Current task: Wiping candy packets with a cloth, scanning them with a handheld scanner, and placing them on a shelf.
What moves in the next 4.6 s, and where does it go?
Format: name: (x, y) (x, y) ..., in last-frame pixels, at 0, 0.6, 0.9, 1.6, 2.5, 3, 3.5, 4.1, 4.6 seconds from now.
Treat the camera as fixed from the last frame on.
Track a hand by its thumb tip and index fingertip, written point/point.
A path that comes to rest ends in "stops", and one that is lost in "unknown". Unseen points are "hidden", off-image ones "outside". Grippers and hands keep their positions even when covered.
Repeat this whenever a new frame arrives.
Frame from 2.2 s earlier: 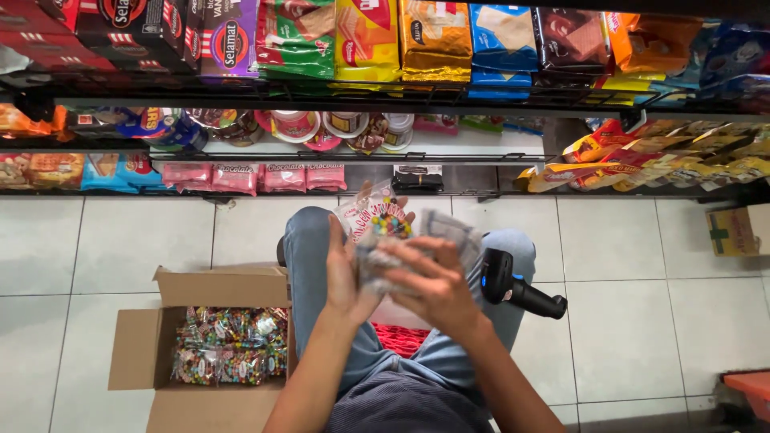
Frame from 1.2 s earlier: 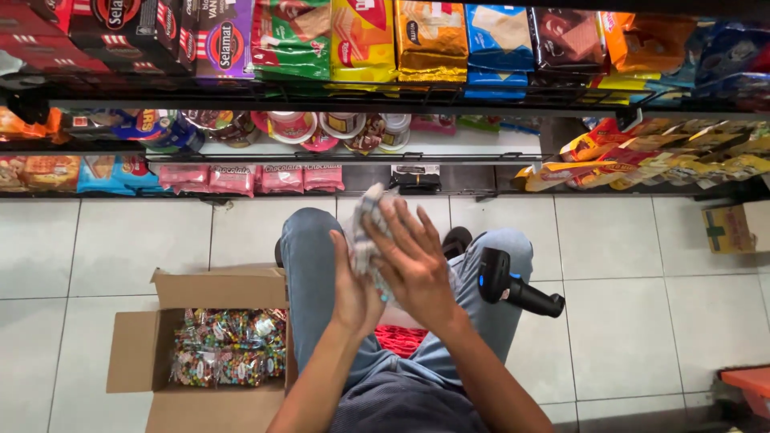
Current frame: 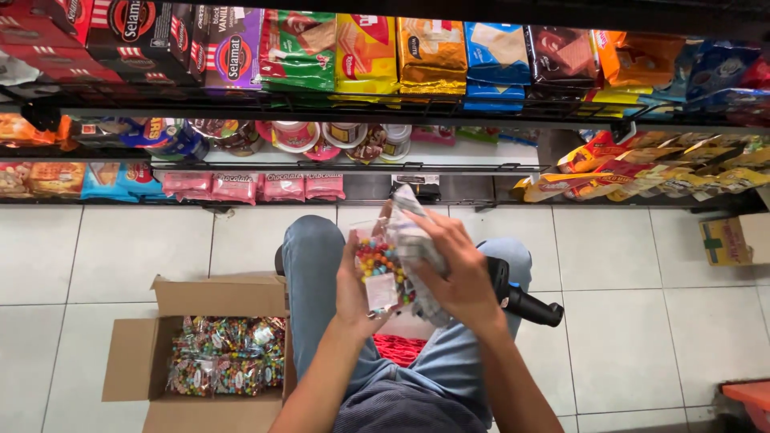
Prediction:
clear packet of colorful candy: (381, 267) (359, 244) (364, 273) (349, 236) (335, 236) (222, 257) (257, 239) (367, 219) (363, 220)
checkered cloth: (416, 250) (363, 301) (368, 258) (345, 287) (312, 276) (298, 271) (324, 276) stops
black handheld barcode scanner: (517, 297) (517, 297) (517, 297) (517, 297) (517, 297) (517, 297) (517, 297) (475, 297) (456, 295)
left hand: (352, 233)/(392, 219) (323, 224)/(361, 194) (335, 241)/(374, 218) (312, 227)/(339, 192) (297, 266)/(315, 228) (165, 267)/(188, 212) (198, 245)/(242, 189) (327, 200)/(381, 175) (324, 203)/(378, 179)
right hand: (403, 266)/(405, 223) (368, 328)/(349, 301) (362, 274)/(351, 234) (348, 321)/(329, 286) (319, 297)/(299, 259) (311, 281)/(291, 246) (399, 323)/(404, 259) (480, 307)/(470, 307) (452, 317)/(450, 313)

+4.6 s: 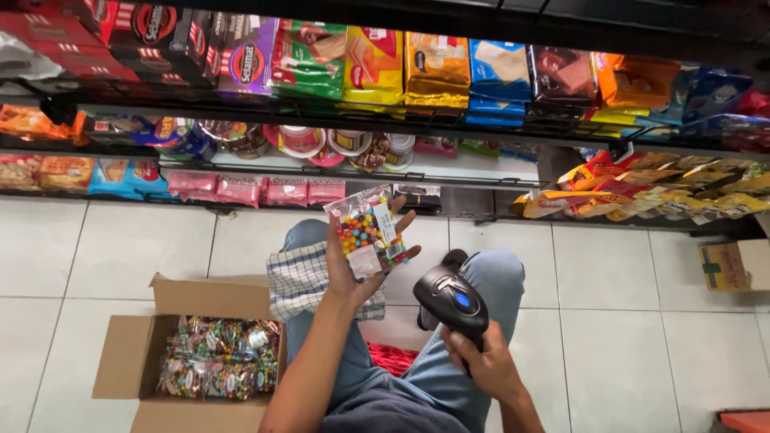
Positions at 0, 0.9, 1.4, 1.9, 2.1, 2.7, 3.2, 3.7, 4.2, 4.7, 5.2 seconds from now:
clear packet of colorful candy: (368, 232) (393, 175) outside hidden hidden hidden hidden hidden outside outside hidden
black handheld barcode scanner: (457, 310) (502, 280) stops
left hand: (331, 214)/(384, 194) (333, 144)/(353, 130) outside unknown
right hand: (453, 332)/(451, 329) (514, 272)/(547, 223) outside unknown

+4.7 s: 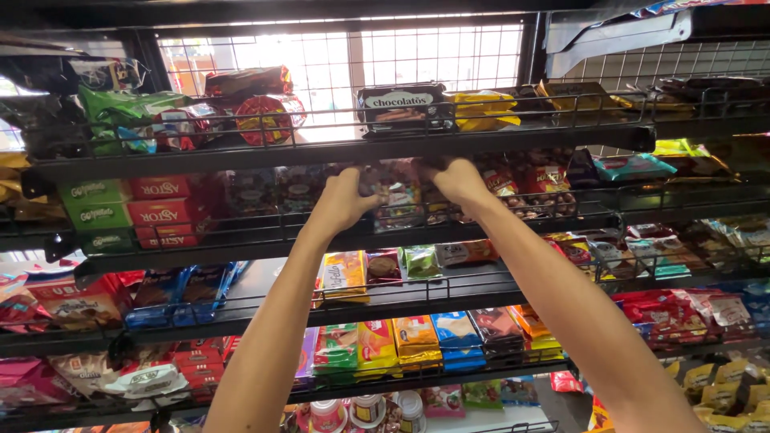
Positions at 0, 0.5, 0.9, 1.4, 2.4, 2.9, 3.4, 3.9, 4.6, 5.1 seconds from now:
left hand: (382, 199)/(363, 181) (397, 222)/(385, 169) (388, 228)/(384, 178) (385, 223)/(387, 177) (372, 219)/(380, 182) (368, 228)/(372, 183) outside outside outside outside
right hand: (418, 167)/(421, 158) (414, 179)/(422, 174) (409, 204)/(408, 163) (414, 218)/(402, 162) (412, 215)/(413, 185) (421, 240)/(420, 196) outside outside outside outside

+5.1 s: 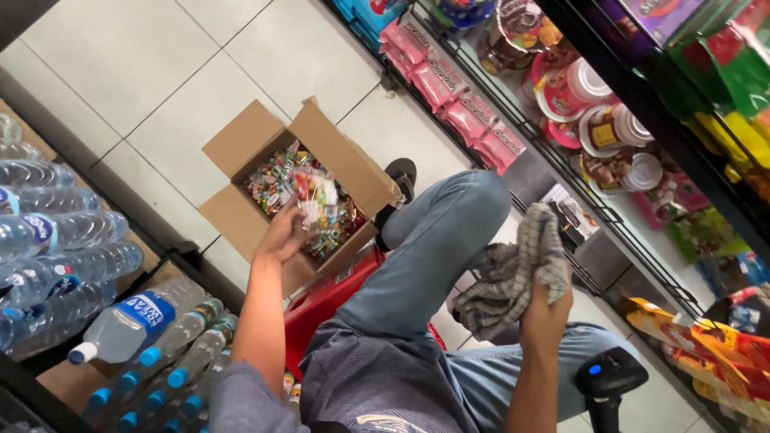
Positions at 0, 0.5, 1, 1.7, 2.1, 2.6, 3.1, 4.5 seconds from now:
clear packet of colorful candy: (314, 198) (526, 174) (548, 192) (584, 223) (563, 194) (569, 207) (538, 262) (546, 252)
checkered cloth: (520, 274) (611, 287) (629, 250) (593, 278) (559, 283) (588, 246) (623, 249) (589, 256)
left hand: (305, 212)/(308, 189) (521, 183)/(522, 142) (562, 222)/(587, 232) (583, 196)/(612, 199) (530, 158)/(573, 167) (557, 184)/(588, 188) (540, 215)/(562, 218) (561, 208)/(603, 218)
right hand: (534, 272)/(536, 256) (620, 297)/(681, 275) (585, 265)/(627, 236) (584, 245)/(641, 213) (564, 286)/(578, 246) (551, 278)/(582, 234) (581, 281)/(622, 244) (545, 281)/(574, 246)

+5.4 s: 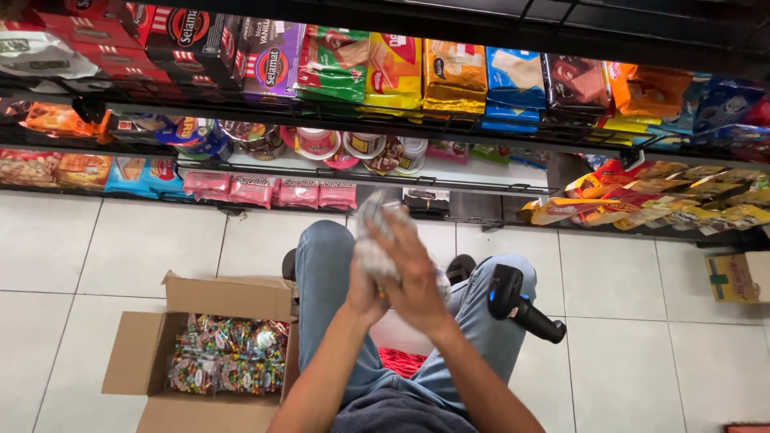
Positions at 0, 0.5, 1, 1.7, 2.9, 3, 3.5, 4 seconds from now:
clear packet of colorful candy: (378, 259) (373, 262) (254, 236) (347, 232) (380, 226) stops
checkered cloth: (385, 243) (375, 250) (334, 254) (319, 286) stops
black handheld barcode scanner: (519, 303) (519, 303) (519, 303) (509, 305) (449, 287) (448, 288) (454, 287) (476, 284)
left hand: (364, 234)/(388, 220) (350, 232)/(387, 217) (225, 234)/(243, 194) (325, 218)/(359, 192) (372, 221)/(369, 210) (372, 221)/(369, 209) (372, 222)/(368, 208) (364, 220)/(364, 207)
right hand: (372, 270)/(370, 226) (374, 250)/(363, 214) (350, 281)/(329, 246) (504, 340)/(529, 287) (444, 306)/(452, 277) (444, 306)/(451, 278) (447, 305)/(454, 280) (468, 303)/(481, 282)

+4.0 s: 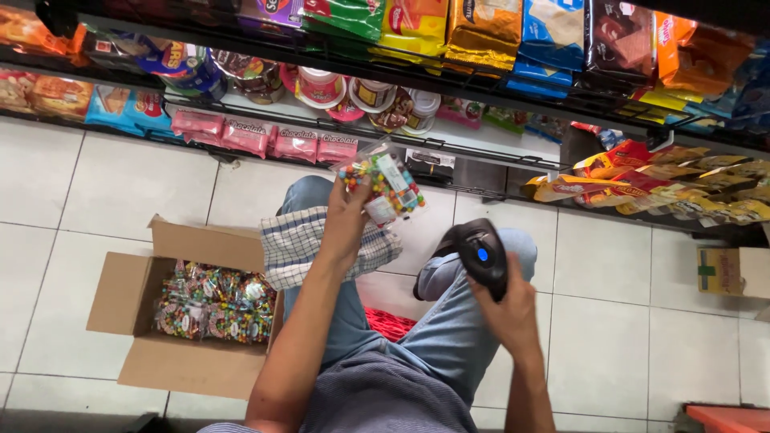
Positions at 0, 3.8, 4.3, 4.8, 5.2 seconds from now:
black handheld barcode scanner: (484, 260) hidden hidden hidden (523, 249)

